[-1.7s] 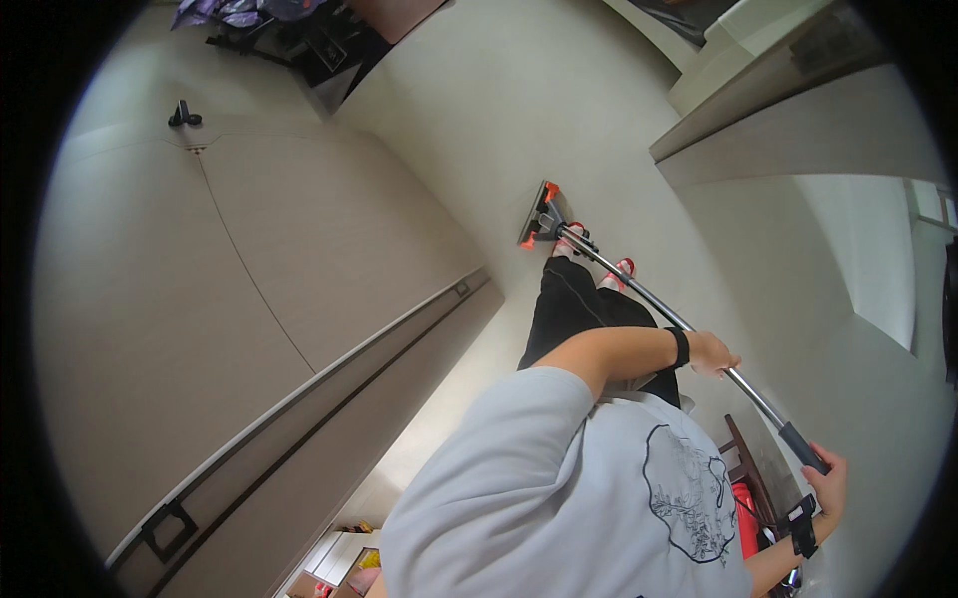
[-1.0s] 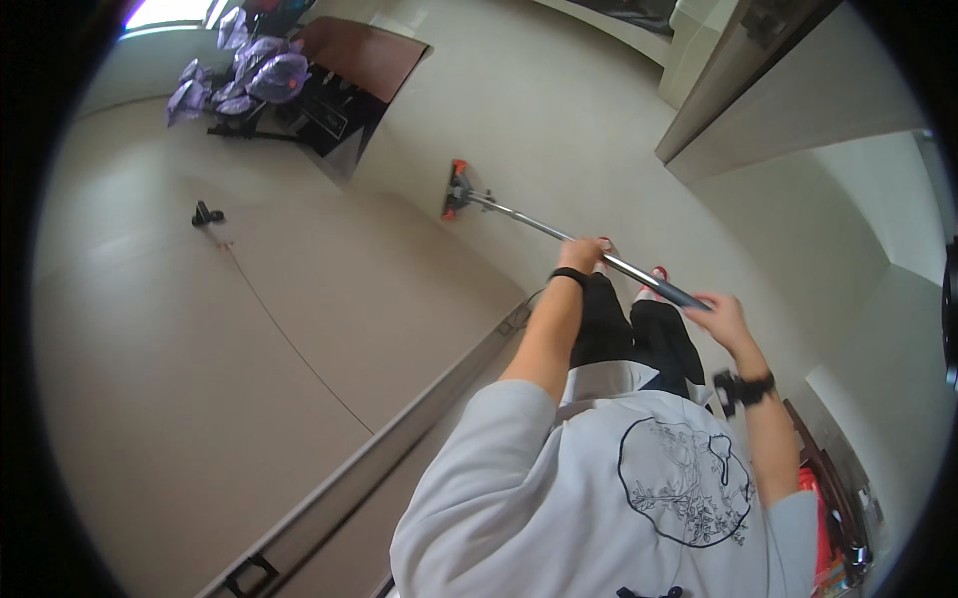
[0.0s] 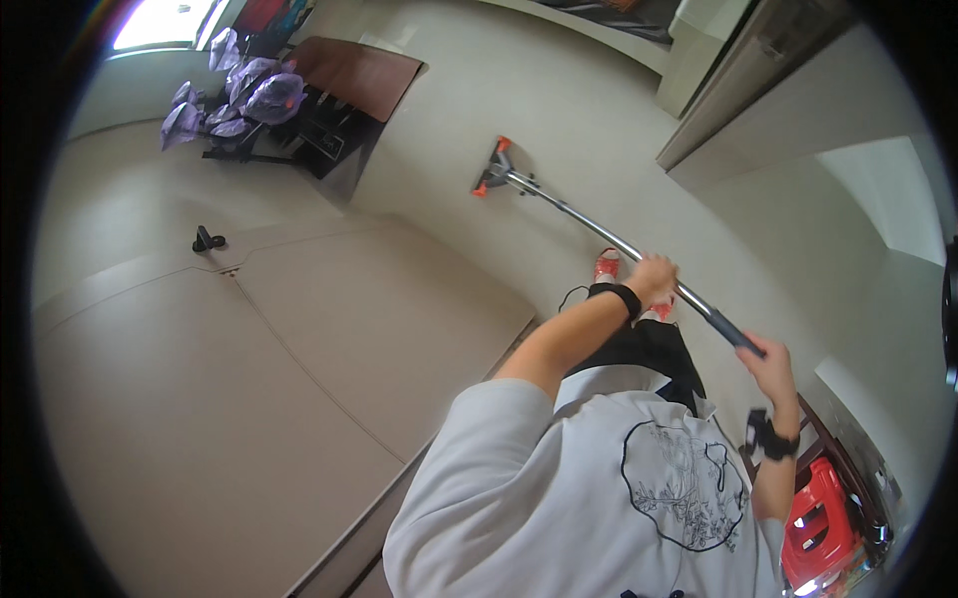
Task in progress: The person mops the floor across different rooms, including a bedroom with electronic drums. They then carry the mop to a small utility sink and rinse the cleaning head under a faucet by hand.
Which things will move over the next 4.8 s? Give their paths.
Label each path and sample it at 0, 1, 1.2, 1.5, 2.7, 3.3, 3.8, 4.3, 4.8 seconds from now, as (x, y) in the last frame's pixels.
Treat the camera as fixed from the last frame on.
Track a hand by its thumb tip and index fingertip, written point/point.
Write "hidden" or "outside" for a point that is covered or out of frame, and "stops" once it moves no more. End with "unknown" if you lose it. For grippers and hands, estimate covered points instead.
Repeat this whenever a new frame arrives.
sponge mop with steel pole and orange-gray head: (606, 235) (656, 226) (601, 172) (517, 114) (695, 222) (723, 312) (706, 231) (676, 211) (694, 365)
left hand: (672, 288)/(668, 280) (691, 278)/(692, 275) (640, 208)/(642, 204) (556, 151)/(546, 129) (722, 316)/(741, 297) (744, 395)/(745, 384) (710, 299)/(711, 295) (676, 260)/(679, 257) (718, 437)/(726, 426)
right hand: (742, 354)/(746, 338) (751, 356)/(754, 340) (698, 269)/(701, 259) (571, 175)/(578, 180) (757, 394)/(757, 375) (769, 490)/(777, 460) (741, 428)/(750, 391) (690, 369)/(699, 335) (750, 536)/(765, 498)

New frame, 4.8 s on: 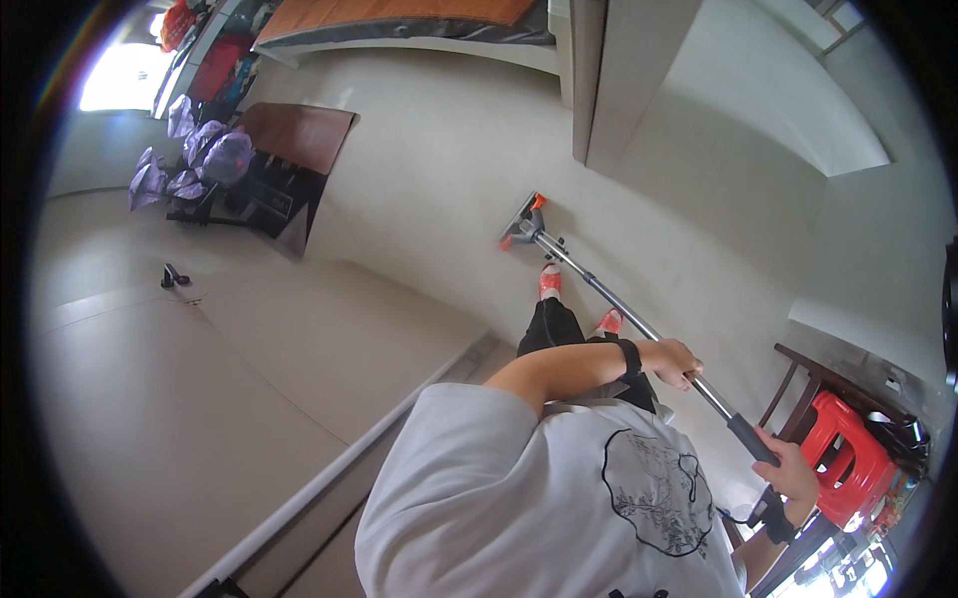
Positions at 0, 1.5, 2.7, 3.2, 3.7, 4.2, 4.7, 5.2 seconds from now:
sponge mop with steel pole and orange-gray head: (629, 314) (742, 233) (759, 289) (795, 279) (765, 251) (834, 294) (831, 293) (820, 319)
left hand: (683, 382)/(688, 371) (765, 254)/(764, 248) (774, 295)/(776, 288) (815, 302)/(820, 294) (736, 255)/(732, 253) (816, 299)/(815, 294) (802, 296)/(798, 294) (792, 322)/(784, 328)
right hand: (753, 469)/(755, 425) (903, 271)/(899, 292) (915, 289)/(913, 307) unknown

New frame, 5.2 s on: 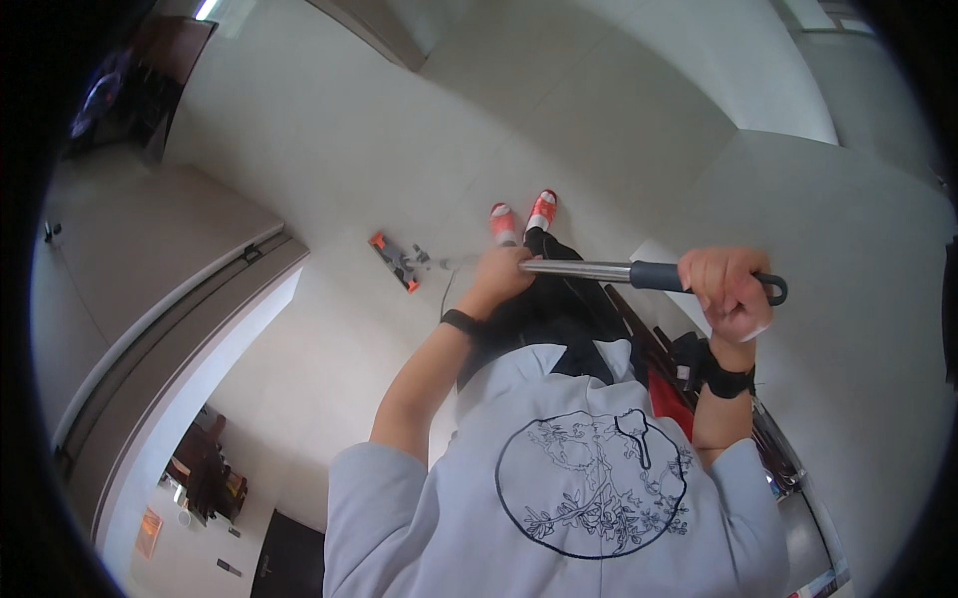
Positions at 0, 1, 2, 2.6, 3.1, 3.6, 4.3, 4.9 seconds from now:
sponge mop with steel pole and orange-gray head: (536, 266) (612, 222) (665, 256) (532, 310) (289, 414) (232, 490) (250, 544) (247, 566)
left hand: (538, 260)/(527, 265) (607, 214)/(607, 208) (638, 230)/(645, 227) (528, 280)/(531, 274) (320, 386)/(320, 381) (256, 473)/(260, 472) (290, 521)/(286, 514) (306, 494)/(308, 488)
right hand: (740, 282)/(739, 305) (836, 290)/(824, 318) (754, 504)/(755, 474) (660, 427)/(656, 423) (283, 511)/(298, 513) (235, 593)/(237, 589) outside unknown

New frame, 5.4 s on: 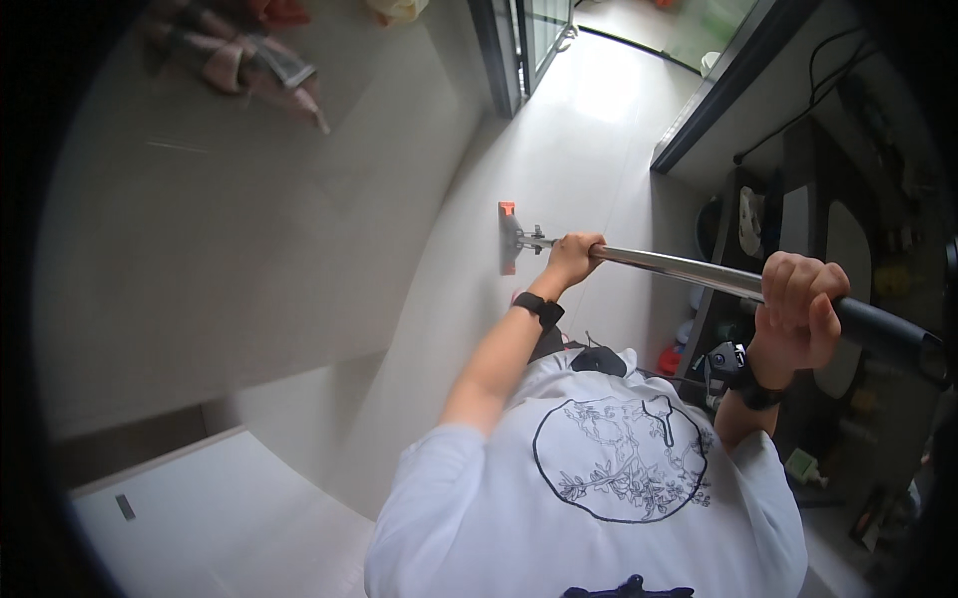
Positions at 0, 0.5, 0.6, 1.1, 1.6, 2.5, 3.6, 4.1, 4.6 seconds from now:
sponge mop with steel pole and orange-gray head: (614, 254) (725, 161) (736, 151) (774, 34) outside hidden outside hidden outside
left hand: (602, 254)/(600, 247) (660, 202)/(655, 193) (670, 188)/(665, 178) (726, 78)/(719, 73) outside outside outside outside outside
right hand: (827, 309)/(810, 317) (903, 183)/(894, 193) (900, 156)/(893, 165) unknown

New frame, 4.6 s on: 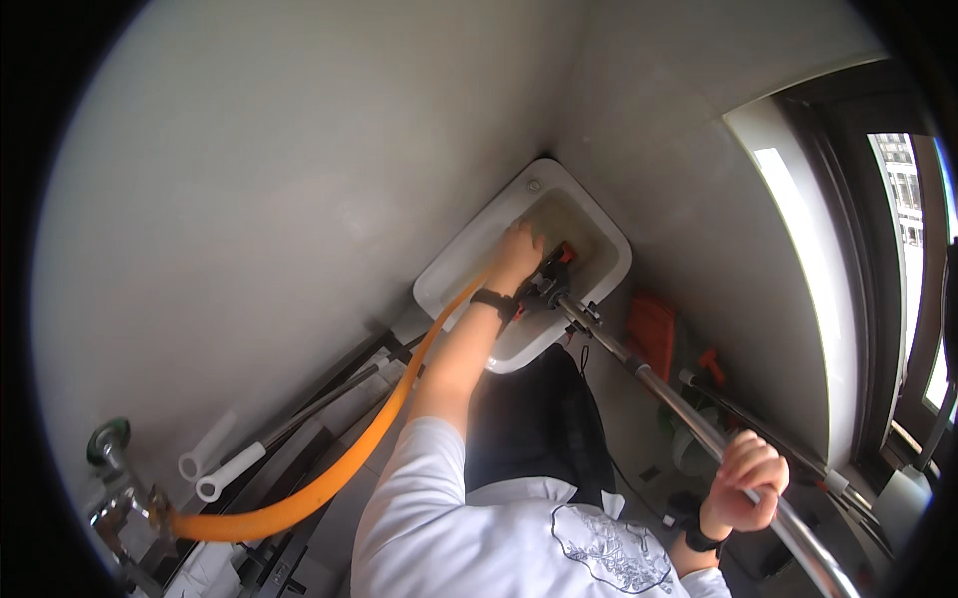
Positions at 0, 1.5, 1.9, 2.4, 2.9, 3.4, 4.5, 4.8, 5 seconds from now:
sponge mop with steel pole and orange-gray head: (659, 387) (645, 425) (645, 451) (667, 472) (684, 481) (693, 456) (672, 461) (670, 457) (668, 468)
left hand: (546, 232)/(534, 219) (594, 311)/(586, 306) (609, 292)/(585, 284) (572, 266)/(586, 264) (551, 250)/(562, 244) (561, 230)/(550, 252) (598, 339)/(579, 332) (574, 317)/(563, 318) (499, 277)/(499, 281)
right hand: (774, 496)/(746, 486) (710, 572)/(697, 548) outside unknown

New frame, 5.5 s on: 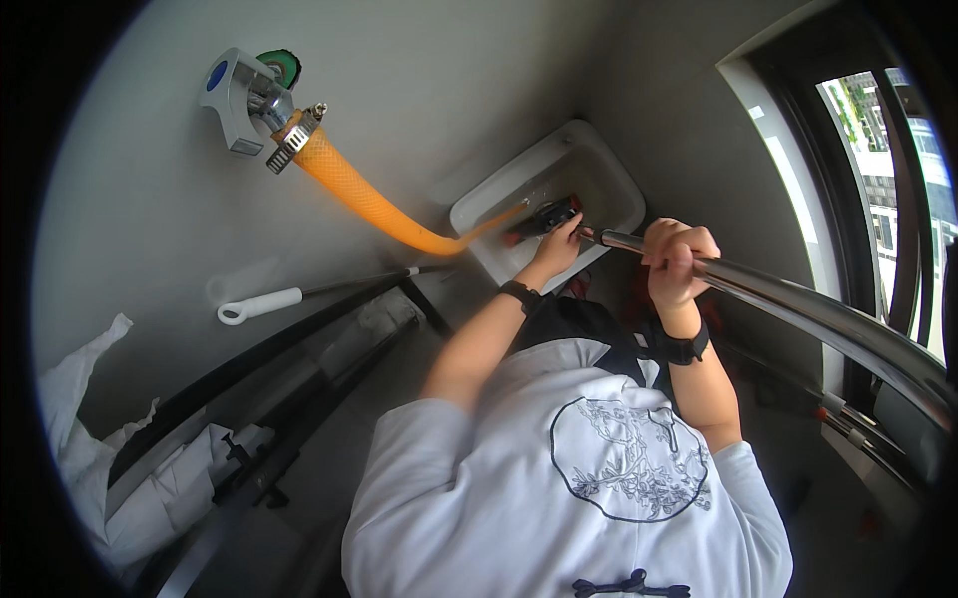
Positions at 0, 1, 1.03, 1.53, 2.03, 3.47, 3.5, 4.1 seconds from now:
sponge mop with steel pole and orange-gray head: (641, 245) (620, 251) (621, 248) (636, 254) (633, 254) (691, 332) (689, 332) (734, 298)
left hand: (581, 235)/(579, 216) (604, 252)/(591, 232) (605, 252)/(591, 232) (609, 254)/(601, 236) (602, 261)/(601, 240) (588, 214)/(573, 230) (584, 213)/(570, 230) (591, 196)/(571, 203)
right hand: (676, 245)/(668, 251) (649, 242)/(645, 257) (648, 237)/(644, 253) (673, 247)/(667, 268) (659, 243)/(659, 262) (815, 485)/(796, 448) (813, 482)/(794, 445) (823, 462)/(812, 425)

